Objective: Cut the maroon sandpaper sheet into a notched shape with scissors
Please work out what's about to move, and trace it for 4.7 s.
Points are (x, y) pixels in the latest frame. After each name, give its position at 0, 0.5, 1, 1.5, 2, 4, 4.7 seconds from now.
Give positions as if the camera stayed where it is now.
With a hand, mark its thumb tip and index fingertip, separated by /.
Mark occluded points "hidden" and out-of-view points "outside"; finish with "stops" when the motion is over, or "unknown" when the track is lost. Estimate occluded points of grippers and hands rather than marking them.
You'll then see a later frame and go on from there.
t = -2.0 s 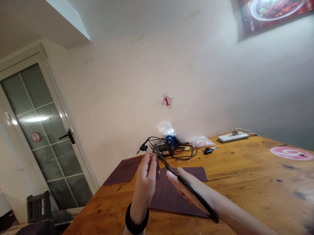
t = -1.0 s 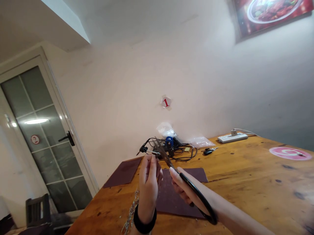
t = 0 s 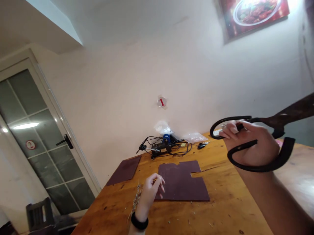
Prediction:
large black-handled scissors: (267, 124) (204, 180) (201, 183) (200, 184) (199, 183) (201, 181) (203, 175)
tiny clear plastic piece: (170, 165) (178, 173) (185, 181) hidden hidden hidden hidden
left hand: (164, 178)/(163, 184) (176, 177)/(174, 185) (185, 180)/(188, 186) (184, 182)/(193, 191) (189, 186)/(196, 193) (194, 208)/(198, 205) (197, 210)/(200, 213)
right hand: (239, 120)/(241, 133) (192, 174)/(201, 176) (191, 184)/(192, 180) (190, 187)/(195, 183) (191, 188)/(196, 184) (194, 187)/(200, 181) (194, 182)/(201, 178)

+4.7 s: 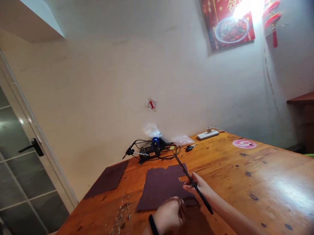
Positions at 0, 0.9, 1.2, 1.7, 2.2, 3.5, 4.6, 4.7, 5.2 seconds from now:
left hand: (185, 218)/(188, 221) (182, 216)/(184, 219) (182, 218)/(185, 215) (181, 214)/(185, 216) (179, 219)/(186, 219) (180, 217)/(187, 222) (181, 187)/(178, 189) (180, 187)/(179, 189) (178, 187)/(180, 187)

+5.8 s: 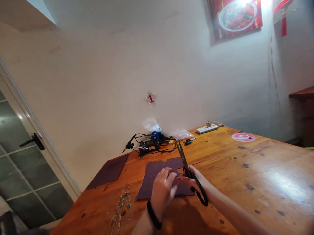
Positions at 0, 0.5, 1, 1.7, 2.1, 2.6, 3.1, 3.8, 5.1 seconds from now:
large black-handled scissors: (188, 172) (188, 173) (188, 174) (187, 174) (187, 174) (188, 173) (187, 172) (181, 191) (180, 193)
tiny clear plastic piece: hidden hidden hidden hidden hidden (179, 181) (172, 174) (158, 177) hidden
left hand: (176, 180)/(178, 179) (179, 183)/(180, 183) (180, 184)/(181, 185) (178, 184)/(181, 182) (178, 184)/(184, 183) (179, 182)/(181, 183) (173, 173)/(169, 174) (162, 181)/(158, 179) (164, 184)/(160, 181)
right hand: (178, 177)/(183, 174) (183, 179)/(184, 177) (179, 181)/(185, 182) unknown

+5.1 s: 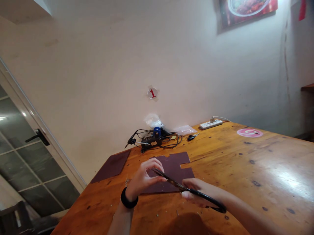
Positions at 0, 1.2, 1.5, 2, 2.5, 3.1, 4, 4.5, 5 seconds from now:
large black-handled scissors: (184, 189) (187, 180) (186, 182) (185, 185) (185, 180) (184, 180) (185, 183) (185, 184) (185, 185)
left hand: (167, 180)/(162, 177) (165, 158)/(167, 158) (164, 157)/(166, 160) (164, 158)/(166, 163) (162, 159)/(165, 159) (161, 162)/(164, 162) (169, 165)/(170, 168) (169, 162)/(168, 169) (168, 165)/(168, 168)
right hand: (179, 197)/(188, 195) (176, 182)/(190, 183) (175, 185)/(189, 186) (175, 186)/(189, 191) (176, 184)/(188, 182) (177, 184)/(189, 182) (185, 178)/(186, 196) unknown

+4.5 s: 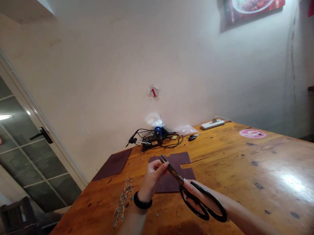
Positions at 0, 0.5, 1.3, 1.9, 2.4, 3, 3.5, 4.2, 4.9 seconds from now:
large black-handled scissors: (185, 185) (185, 186) (184, 183) (186, 176) (185, 176) (184, 177) (181, 183) stops
tiny clear plastic piece: hidden hidden (155, 155) (166, 162) (163, 158) (160, 159) (157, 157) stops
left hand: (169, 162)/(167, 169) (168, 166)/(168, 168) (153, 155)/(153, 156) (164, 159)/(163, 160) (163, 159)/(164, 158) (160, 157)/(159, 158) (158, 157)/(157, 158) (157, 157)/(156, 160) (158, 157)/(157, 161)

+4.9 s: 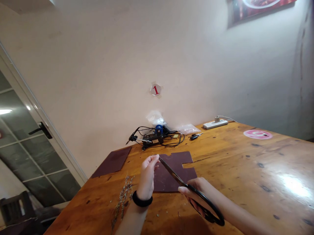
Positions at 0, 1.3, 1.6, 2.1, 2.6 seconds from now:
tiny clear plastic piece: (159, 157) (165, 158) (167, 161) stops
left hand: (160, 155)/(159, 159) (168, 158)/(165, 165) (168, 160)/(168, 167) (168, 159)/(169, 167) (170, 161)/(172, 167)
right hand: (176, 188)/(189, 200) (178, 185)/(188, 193) (178, 186)/(186, 192) (178, 184)/(188, 191) (179, 182)/(186, 190)

